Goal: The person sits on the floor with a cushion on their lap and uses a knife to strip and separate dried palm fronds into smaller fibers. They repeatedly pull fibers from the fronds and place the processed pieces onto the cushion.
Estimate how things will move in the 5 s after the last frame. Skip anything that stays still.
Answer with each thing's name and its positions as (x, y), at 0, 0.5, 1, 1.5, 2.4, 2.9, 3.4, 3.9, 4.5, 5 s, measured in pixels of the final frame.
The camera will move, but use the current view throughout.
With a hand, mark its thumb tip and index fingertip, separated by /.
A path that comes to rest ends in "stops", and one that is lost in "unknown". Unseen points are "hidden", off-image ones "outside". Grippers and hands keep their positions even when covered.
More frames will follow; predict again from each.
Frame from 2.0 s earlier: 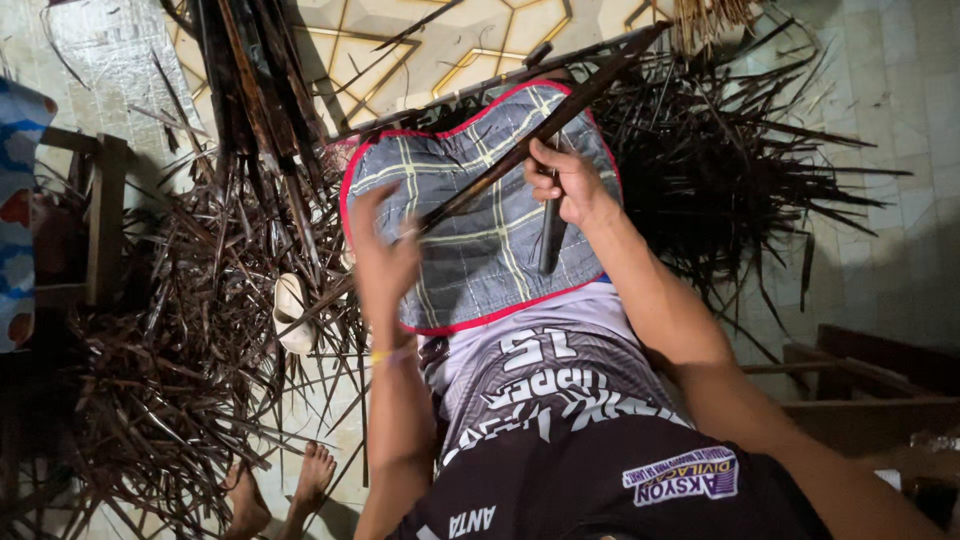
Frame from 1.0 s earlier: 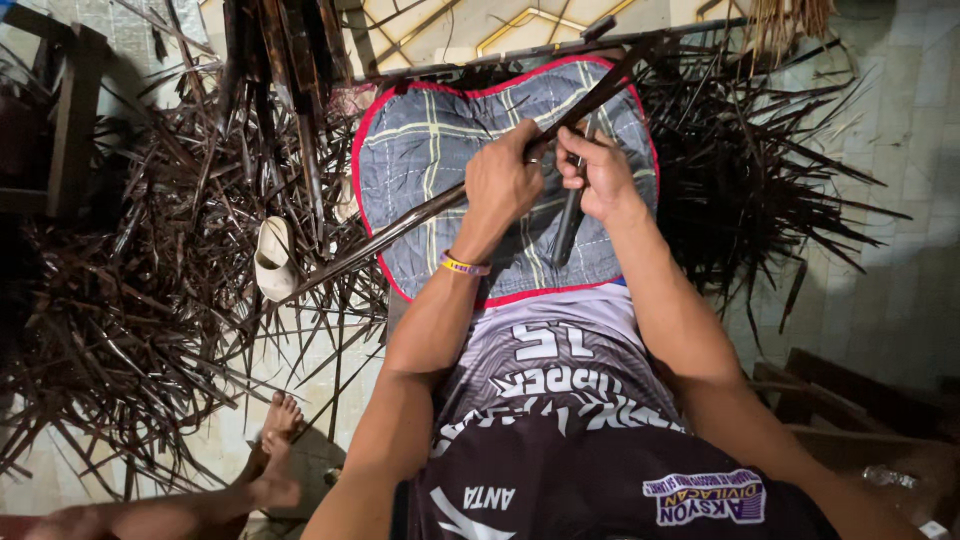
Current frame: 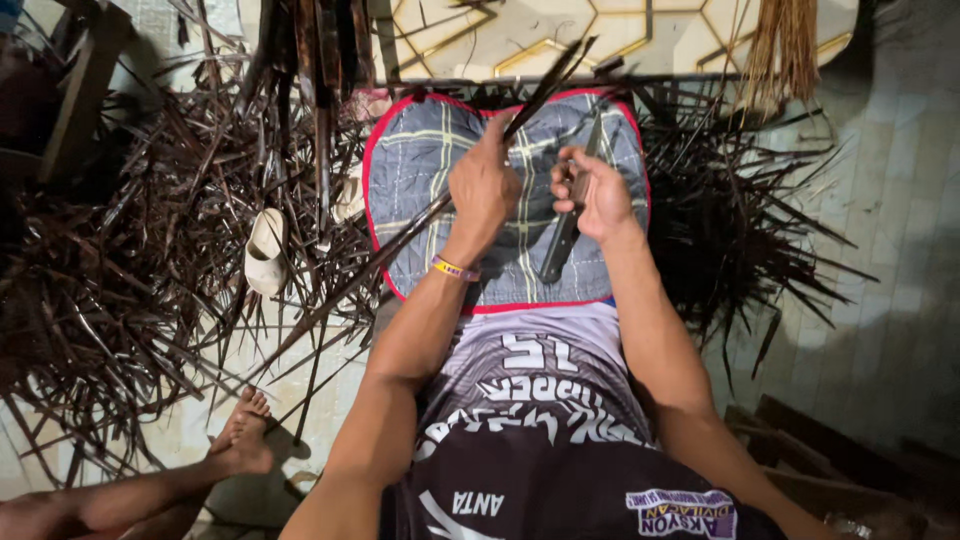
black-handled knife: (574, 202) (568, 208) (586, 240) (563, 213) (570, 222) (566, 220) (562, 216) (558, 225) (550, 223) (567, 220)
long dark dried palm frond: (444, 201) (439, 192) (452, 194) (493, 175) (503, 178) (509, 178) (500, 177) (499, 182) (495, 187) (468, 193)
left hand: (494, 161)/(512, 118) (530, 157)/(504, 136) (503, 149)/(506, 157) (526, 168)/(511, 165) (533, 174)/(528, 182) (532, 174)/(527, 187) (515, 160)/(513, 170) (506, 169)/(510, 189) (500, 175)/(501, 187) (473, 200)/(492, 204)
right hand: (578, 152)/(561, 152) (571, 165)/(558, 158) (584, 181)/(563, 182) (551, 186)/(534, 186) (554, 193)/(542, 200) (550, 189)/(540, 195) (542, 182)/(529, 170) (537, 195)/(522, 170) (529, 194)/(521, 168) (543, 174)/(540, 146)

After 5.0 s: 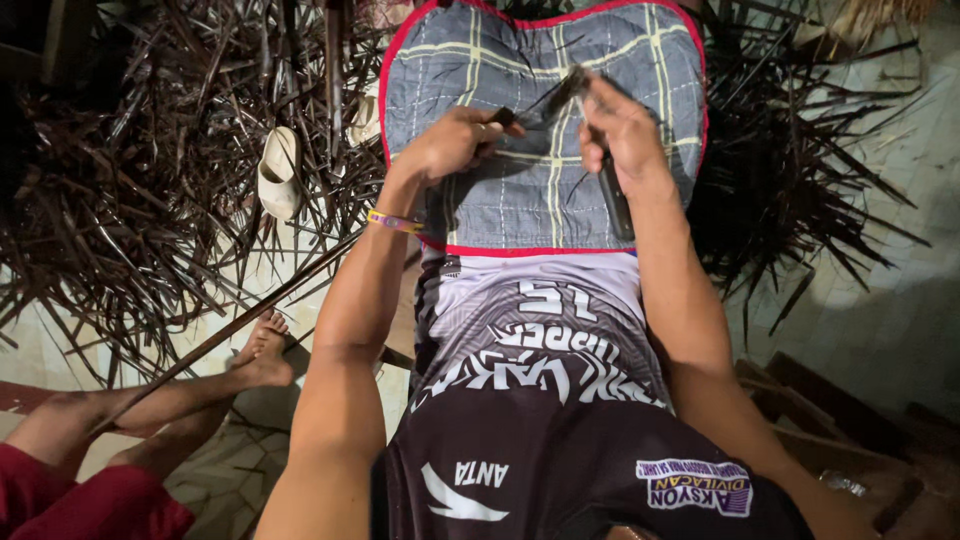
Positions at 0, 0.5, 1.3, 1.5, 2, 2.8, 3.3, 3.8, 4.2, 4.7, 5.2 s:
black-handled knife: (603, 160) (582, 158) (583, 167) (590, 159) (605, 149) (604, 157) (579, 167) (618, 145) (588, 163) (619, 146) (589, 160)
long dark dried palm frond: (495, 123) (503, 109) (510, 119) (510, 122) (480, 125) (495, 132) (508, 119) (493, 147) (506, 115) (498, 136) (515, 110)
left hand: (500, 132)/(521, 137) (516, 115)/(525, 95) (529, 120)/(540, 119) (523, 122)/(536, 122) (485, 129)/(505, 129) (506, 133)/(524, 143) (523, 119)/(533, 133) (502, 151)/(519, 163) (521, 113)/(527, 132) (509, 136)/(519, 157) (535, 116)/(541, 105)
right hand: (582, 105)/(582, 70) (563, 128)/(547, 84) (557, 133)/(545, 85) (568, 121)/(562, 81) (587, 96)/(590, 58) (588, 104)/(579, 55) (555, 136)/(535, 92) (607, 95)/(603, 62) (563, 135)/(541, 92) (607, 92)/(590, 52) (571, 133)/(553, 129)

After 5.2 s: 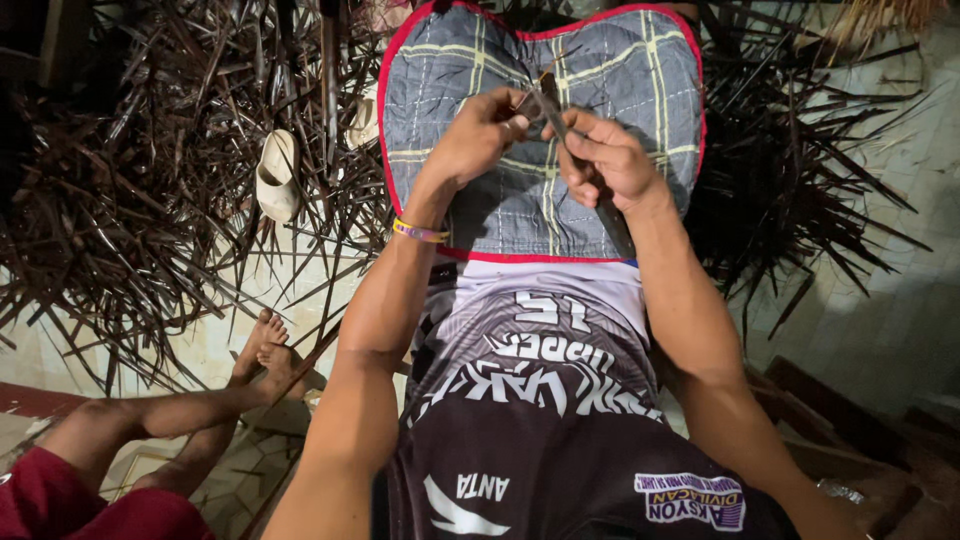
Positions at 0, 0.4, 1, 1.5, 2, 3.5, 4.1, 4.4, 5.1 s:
black-handled knife: (583, 168) (588, 164) (579, 181) (584, 181) (585, 172) (581, 178) (590, 181) (606, 172) (598, 155)
long dark dried palm frond: (510, 117) (503, 117) (521, 129) (527, 134) (536, 128) (515, 138) (502, 133) (508, 147) (514, 137)
left hand: (530, 123)/(536, 112) (510, 120)/(516, 122) (542, 130)/(539, 146) (547, 138)/(532, 154) (545, 122)/(548, 149) (531, 133)/(534, 145) (517, 122)/(522, 138) (515, 141)/(522, 153) (525, 138)/(510, 155)
right hand: (565, 141)/(548, 137) (575, 135)/(556, 130) (563, 154)/(552, 162) (564, 146)/(554, 159) (567, 136)/(548, 126) (565, 149)/(541, 104) (566, 140)/(534, 104) (585, 121)/(558, 85) (587, 113)/(566, 62)

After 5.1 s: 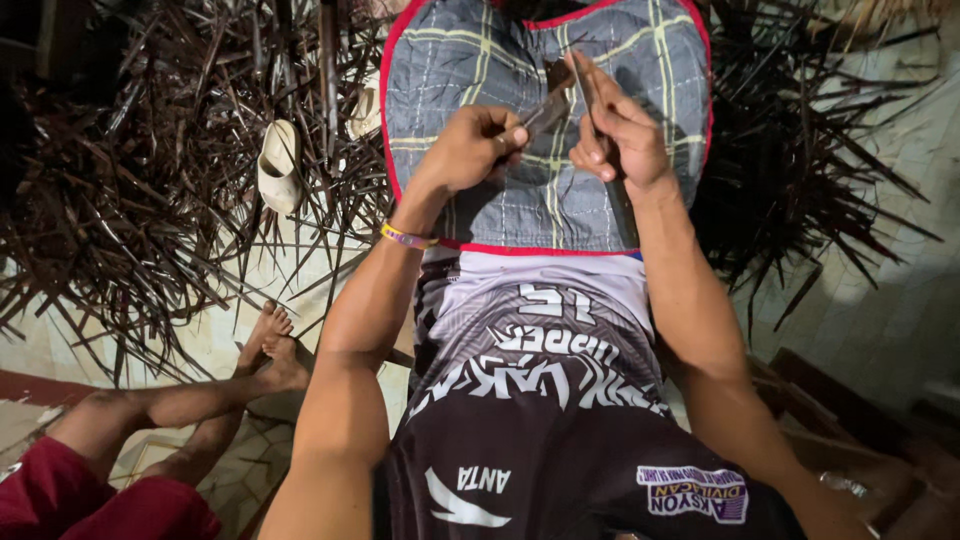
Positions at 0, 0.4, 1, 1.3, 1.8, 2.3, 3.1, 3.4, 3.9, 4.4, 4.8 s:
black-handled knife: (603, 150) (585, 180) (586, 182) (590, 173) (614, 146) (582, 170) (575, 177) (605, 149) (579, 179) (587, 160) (607, 150)
long dark dried palm frond: (518, 132) (532, 120) (535, 135) (536, 128) (510, 128) (517, 130) (508, 142) (496, 150) (507, 149) (504, 150) (515, 133)
left hand: (529, 133)/(514, 150) (549, 123)/(541, 141) (544, 143)/(547, 155) (554, 137)/(538, 157) (515, 135)/(521, 156) (536, 109)/(529, 130) (512, 146)/(529, 148) (499, 156)/(514, 155) (507, 158)/(524, 156) (517, 134)/(521, 152) (531, 120)/(525, 133)
right hand: (592, 107)/(571, 55) (568, 142)/(563, 156) (567, 144)/(563, 165) (570, 137)/(549, 107) (604, 96)/(595, 68) (564, 136)/(557, 149) (550, 145)/(546, 158) (589, 107)/(587, 122) (554, 145)/(553, 155) (567, 120)/(565, 132) (588, 99)/(581, 67)

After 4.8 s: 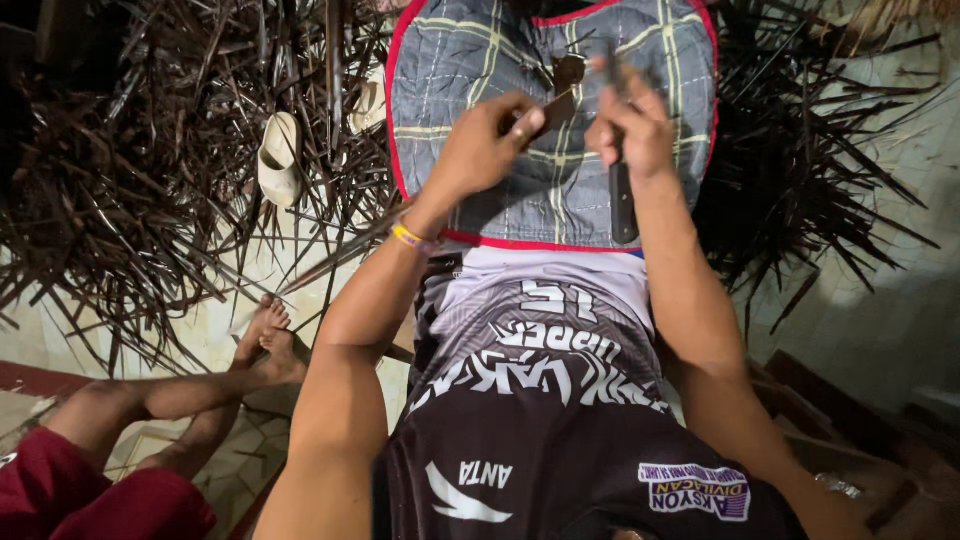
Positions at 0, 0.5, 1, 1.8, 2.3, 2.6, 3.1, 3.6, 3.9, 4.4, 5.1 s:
black-handled knife: (618, 147) (589, 171) (593, 171) (603, 178) (589, 171) (633, 137) (594, 173) (591, 174) (585, 179) (584, 184) (596, 169)
long dark dried palm frond: (525, 127) (536, 109) (538, 112) (550, 125) (540, 127) (523, 128) (528, 131) (526, 135) (519, 140) (519, 148) (526, 130)
left hand: (542, 115)/(535, 128) (547, 108)/(538, 121) (553, 120)/(552, 127) (569, 137)/(559, 150) (541, 128)/(544, 140) (522, 134)/(539, 141) (543, 115)/(542, 136) (539, 121)/(545, 141) (513, 144)/(538, 146) (528, 137)/(534, 146) (542, 115)/(550, 134)
right hand: (600, 94)/(594, 62) (569, 121)/(562, 142) (576, 130)/(568, 152) (582, 132)/(576, 156) (564, 132)/(552, 89) (630, 79)/(613, 47) (572, 136)/(565, 154) (567, 134)/(571, 153) (557, 140)/(566, 155) (558, 136)/(560, 155) (576, 123)/(573, 145)

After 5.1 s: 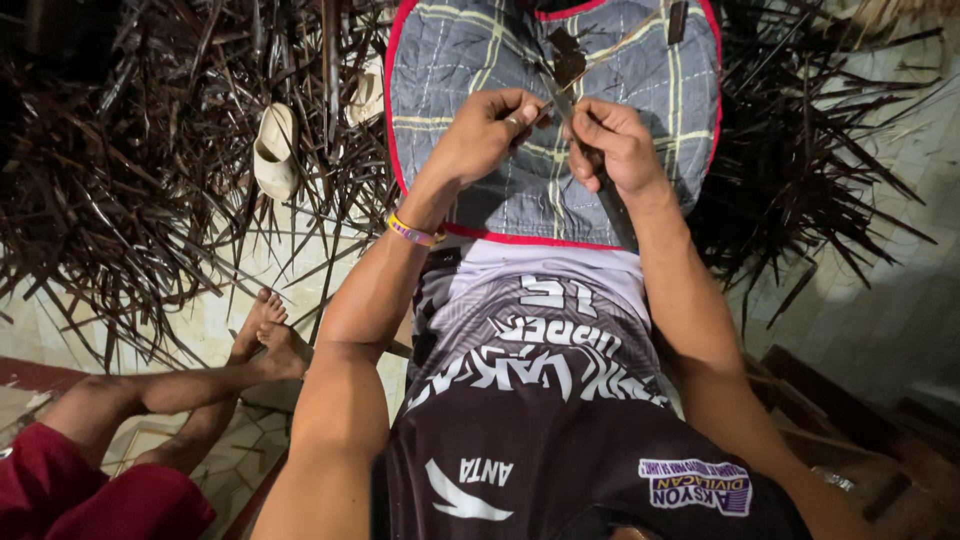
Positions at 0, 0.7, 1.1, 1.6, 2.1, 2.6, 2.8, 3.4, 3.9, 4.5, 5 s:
black-handled knife: (593, 162) (596, 164) (621, 145) (608, 139) (595, 165) (611, 175) (605, 169) (604, 174) (608, 176) (589, 165) (573, 162)
long dark dried palm frond: (522, 123) (520, 137) (513, 118) (528, 86) (541, 110) (538, 120) (549, 111) (538, 114) (536, 121) (515, 126) (517, 119)
left hand: (538, 107)/(546, 127) (531, 122)/(539, 141) (519, 106)/(527, 127) (528, 93)/(538, 63) (555, 114)/(562, 120) (537, 131)/(554, 124) (535, 125)/(545, 121) (530, 128)/(521, 135) (530, 134)/(527, 135) (532, 126)/(524, 134) (519, 107)/(528, 116)
right hand: (572, 116)/(570, 138) (565, 117)/(568, 135) (612, 84)/(605, 101) (608, 89)/(588, 104) (577, 129)/(570, 149) (579, 142)/(574, 166) (579, 134)/(573, 164) (575, 138)/(574, 168) (578, 144)/(579, 175) (558, 137)/(562, 164) (549, 125)/(541, 135)

